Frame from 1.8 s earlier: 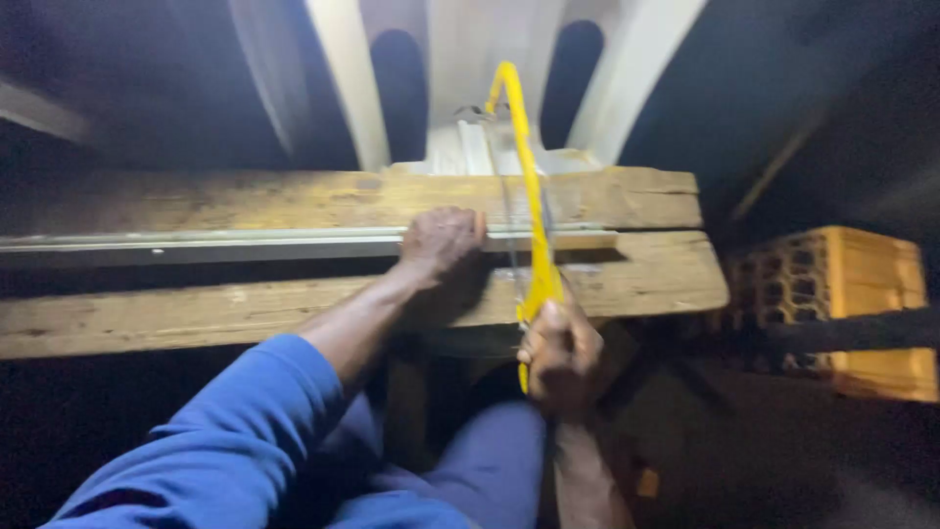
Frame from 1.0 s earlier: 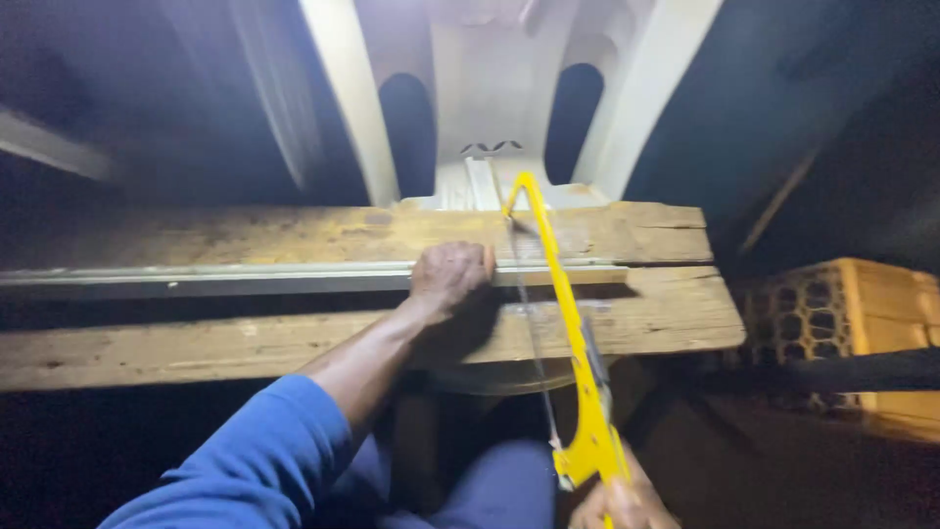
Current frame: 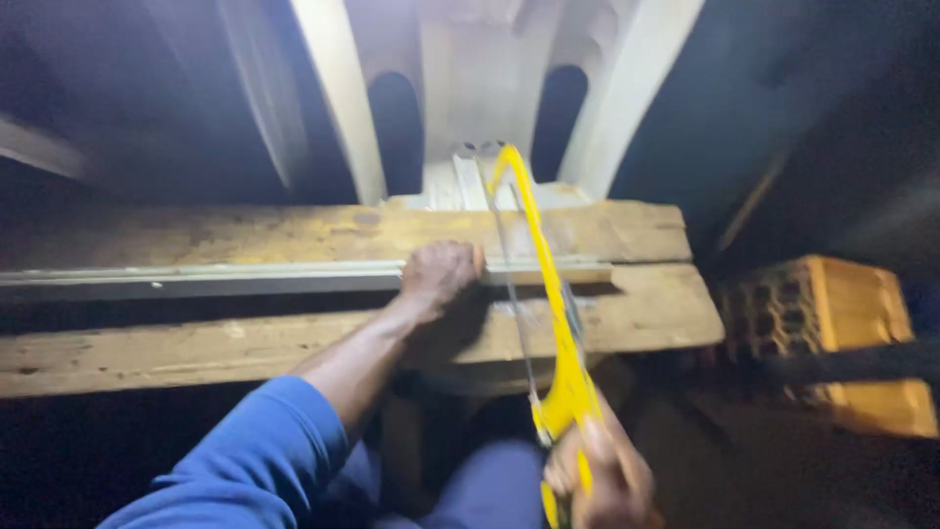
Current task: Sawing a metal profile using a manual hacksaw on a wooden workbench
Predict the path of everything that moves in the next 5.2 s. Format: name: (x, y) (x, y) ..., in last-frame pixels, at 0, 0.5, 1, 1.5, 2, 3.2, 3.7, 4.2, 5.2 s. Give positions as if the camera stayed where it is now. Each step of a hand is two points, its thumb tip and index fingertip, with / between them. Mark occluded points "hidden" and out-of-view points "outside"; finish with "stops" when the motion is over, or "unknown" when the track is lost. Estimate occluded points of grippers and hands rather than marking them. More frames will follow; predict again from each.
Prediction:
yellow hacksaw: (557, 301) (557, 255) (569, 254) (562, 268) (558, 245) hidden hidden hidden (569, 324)
long silver metal profile: (305, 275) (311, 253) (324, 253) (331, 265) (331, 253) (313, 267) (320, 262) (321, 263) (320, 284)
right hand: (606, 430)/(586, 375) (591, 374)/(568, 393) (587, 367)/(558, 390) (577, 375)/(572, 362) (573, 348)/(566, 311) unknown

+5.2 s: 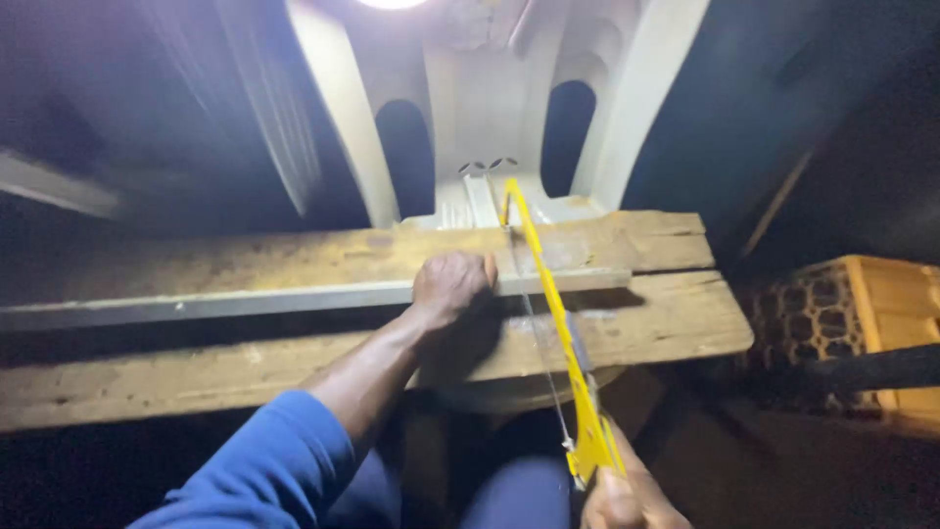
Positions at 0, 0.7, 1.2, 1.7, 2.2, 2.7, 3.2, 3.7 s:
yellow hacksaw: (564, 326) (583, 350) (575, 316) (582, 321) (590, 326) (569, 331) (567, 257) (541, 254)
long silver metal profile: (316, 298) (324, 284) (331, 292) (330, 295) (331, 284) (320, 309) (337, 281) (309, 284)
left hand: (490, 245)/(476, 264) (492, 254)/(474, 279) (493, 250)/(476, 275) (495, 256)/(480, 282) (494, 257)/(480, 278) (480, 261)/(471, 276) (484, 265)/(474, 272) (482, 255)/(474, 267)
right hand: (602, 446)/(592, 394) (638, 483)/(620, 427) (614, 440)/(598, 391) unknown

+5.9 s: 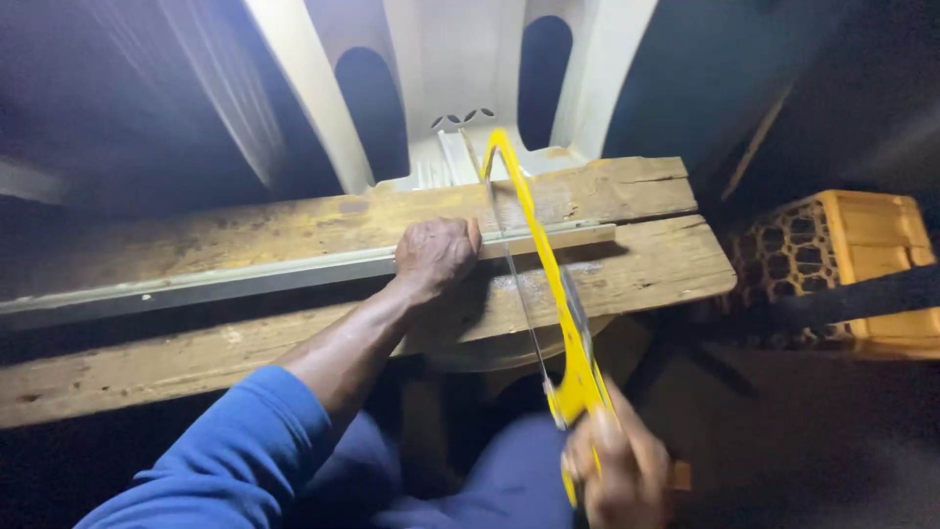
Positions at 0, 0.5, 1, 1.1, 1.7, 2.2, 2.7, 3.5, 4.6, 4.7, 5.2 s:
yellow hacksaw: (560, 294) (567, 313) (575, 334) (560, 296) (554, 252) (559, 298) (560, 322) (544, 242) (546, 221) (582, 325) (563, 277)
long silver metal profile: (305, 272) (296, 272) (300, 279) (300, 275) (310, 273) (298, 283) (299, 285) (313, 271) (305, 245) (321, 293) (300, 276)

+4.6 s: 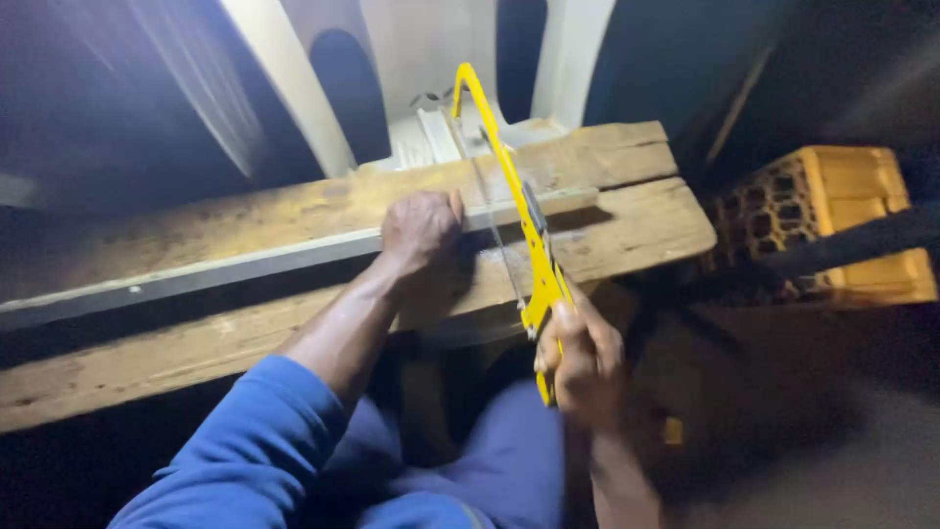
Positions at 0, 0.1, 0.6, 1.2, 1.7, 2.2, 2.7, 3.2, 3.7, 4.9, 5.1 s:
yellow hacksaw: (529, 223) (569, 324) (543, 276) (538, 281) (542, 286) (540, 273) (541, 276) (562, 311) (543, 271) (507, 250) (501, 247)
long silver metal profile: (297, 256) (313, 302) (292, 286) (296, 271) (288, 282) (287, 267) (295, 279) (305, 270) (283, 261) (298, 272) (290, 275)
right hand: (569, 324)/(553, 361) (602, 379)/(587, 374) (573, 342)/(545, 315) (574, 370)/(563, 325) (591, 367)/(572, 328) (583, 381)/(576, 337) (591, 383)/(579, 341) (629, 438)/(626, 470) (606, 407)/(588, 356) unknown

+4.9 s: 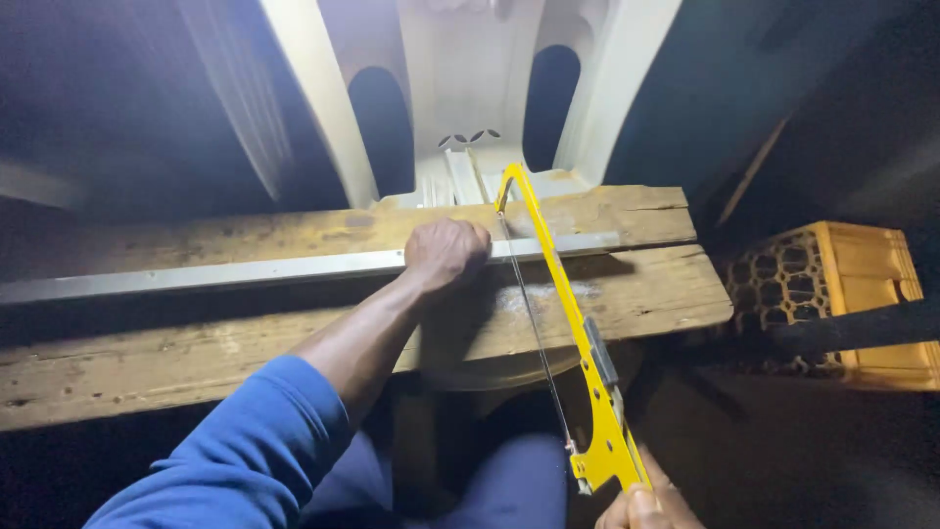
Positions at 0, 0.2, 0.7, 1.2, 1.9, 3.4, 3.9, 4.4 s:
yellow hacksaw: (526, 266) (520, 262) (560, 259) (574, 295) (550, 319) (590, 330) (582, 319) (600, 320)
long silver metal profile: (308, 266) (299, 268) (318, 257) (312, 261) (309, 302) (319, 269) (324, 254) (324, 256)

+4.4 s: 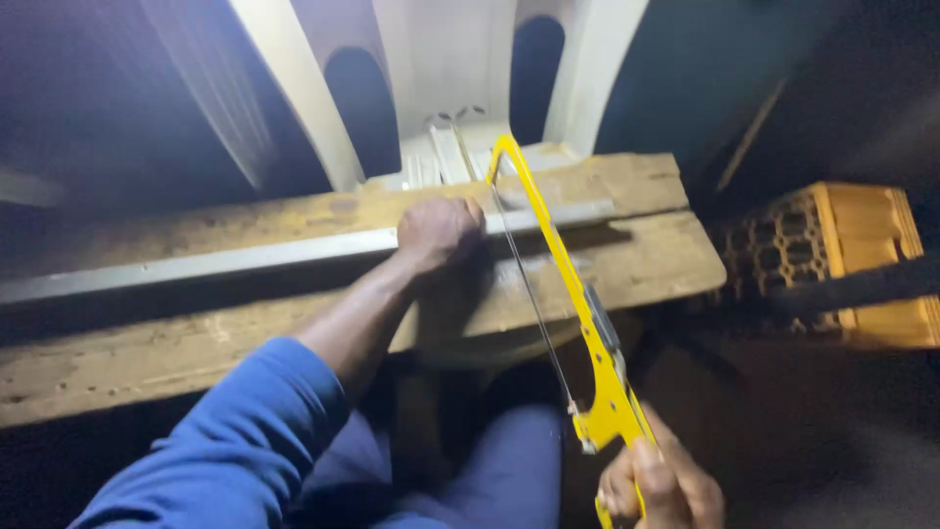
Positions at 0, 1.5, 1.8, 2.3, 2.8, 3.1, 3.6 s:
yellow hacksaw: (577, 301) (565, 298) (589, 312) (594, 314) (580, 331) (567, 271) (571, 297)
left hand: (469, 212)/(460, 239) (466, 203)/(461, 228) (472, 196)/(462, 212) (472, 202)/(459, 227) (469, 209)/(458, 236) (468, 205)/(459, 215) (467, 196)/(460, 212)
right hand: (653, 457)/(620, 407) (625, 441)/(612, 382) (663, 428)/(628, 380) (671, 441)/(635, 384) (643, 485)/(635, 420) (610, 369)/(581, 329) (631, 447)/(621, 387)

